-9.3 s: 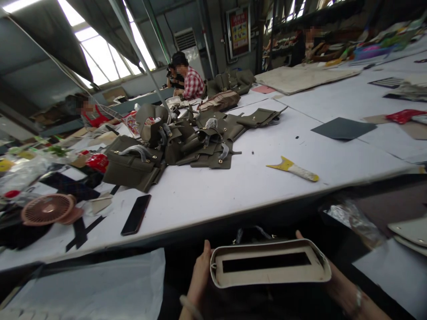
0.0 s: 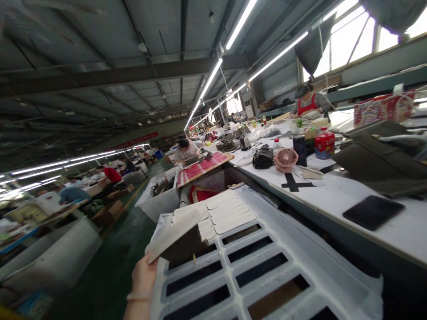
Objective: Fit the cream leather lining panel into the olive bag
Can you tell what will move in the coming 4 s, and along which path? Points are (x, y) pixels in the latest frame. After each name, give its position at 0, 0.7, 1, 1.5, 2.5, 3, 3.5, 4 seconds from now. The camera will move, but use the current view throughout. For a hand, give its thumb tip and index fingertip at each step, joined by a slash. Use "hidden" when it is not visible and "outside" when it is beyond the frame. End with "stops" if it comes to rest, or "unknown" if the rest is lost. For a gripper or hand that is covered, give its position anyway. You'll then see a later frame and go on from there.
cream leather lining panel: hidden (352, 257) outside hidden hidden hidden hidden hidden

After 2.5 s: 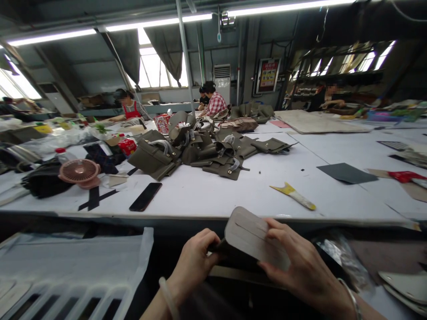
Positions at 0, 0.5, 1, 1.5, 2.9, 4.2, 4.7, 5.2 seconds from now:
olive bag with cream rim: (257, 292) (260, 284) (256, 279) (252, 274) (255, 283) (254, 271) (253, 266) (253, 267)
cream leather lining panel: (257, 238) (263, 250) (254, 262) (251, 259) (249, 257) (252, 261) stops
left hand: (223, 255)/(219, 255) (215, 261)/(217, 258) unknown
right hand: (270, 256)/(268, 241) (267, 260)/(256, 242) (260, 274)/(245, 261) (253, 280)/(238, 259) (225, 273)/(219, 263) (213, 271)/(212, 262) stops

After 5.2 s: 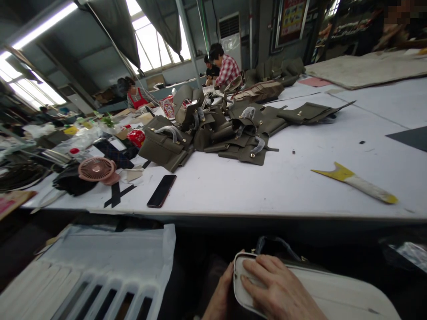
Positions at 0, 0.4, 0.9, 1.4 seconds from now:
cream leather lining panel: (311, 292) (316, 295) (319, 292) (316, 296)
left hand: (232, 267)/(245, 256) (238, 269)/(247, 257) stops
right hand: (246, 299)/(244, 288) (245, 298)/(245, 282) (256, 296)/(244, 278) (264, 294)/(237, 272)

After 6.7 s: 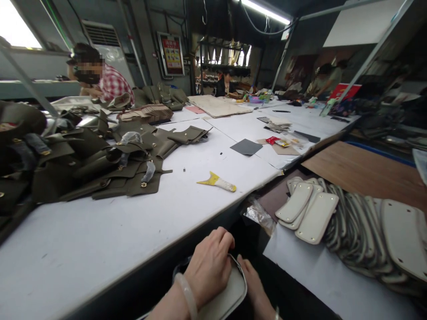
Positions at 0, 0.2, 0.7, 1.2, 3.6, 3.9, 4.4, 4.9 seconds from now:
olive bag with cream rim: (204, 298) (208, 298) (209, 287) (207, 288) outside outside outside outside
cream leather lining panel: (207, 300) (211, 298) (212, 286) (210, 288) outside (192, 319) outside (188, 318)
left hand: (224, 259)/(234, 251) (226, 261)/(237, 263) (226, 256)/(235, 263) (226, 261)/(237, 266) outside outside outside/(164, 279) (158, 318)/(175, 286)
right hand: (237, 253)/(231, 267) (240, 271)/(239, 265) (241, 269)/(240, 282) (233, 268)/(232, 286) (229, 271)/(225, 255) (230, 271)/(224, 250) (213, 240)/(207, 248) (187, 289)/(188, 288)

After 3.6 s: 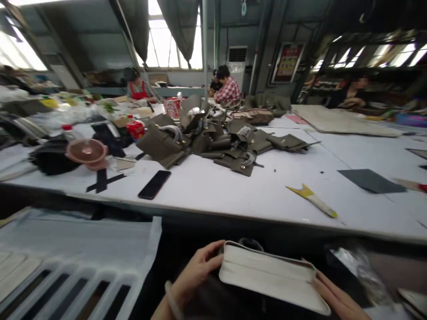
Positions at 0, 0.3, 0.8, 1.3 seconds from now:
olive bag with cream rim: (267, 286) (272, 288) (281, 279) (276, 276)
cream leather lining panel: (268, 276) (273, 279) (281, 274) (277, 274)
left hand: (227, 256)/(230, 243) (229, 257)/(232, 243) (257, 252)/(263, 235) (258, 252)/(268, 246)
right hand: (317, 281)/(306, 267) (318, 282)/(307, 263) (310, 241)/(294, 245) (276, 256)/(275, 257)

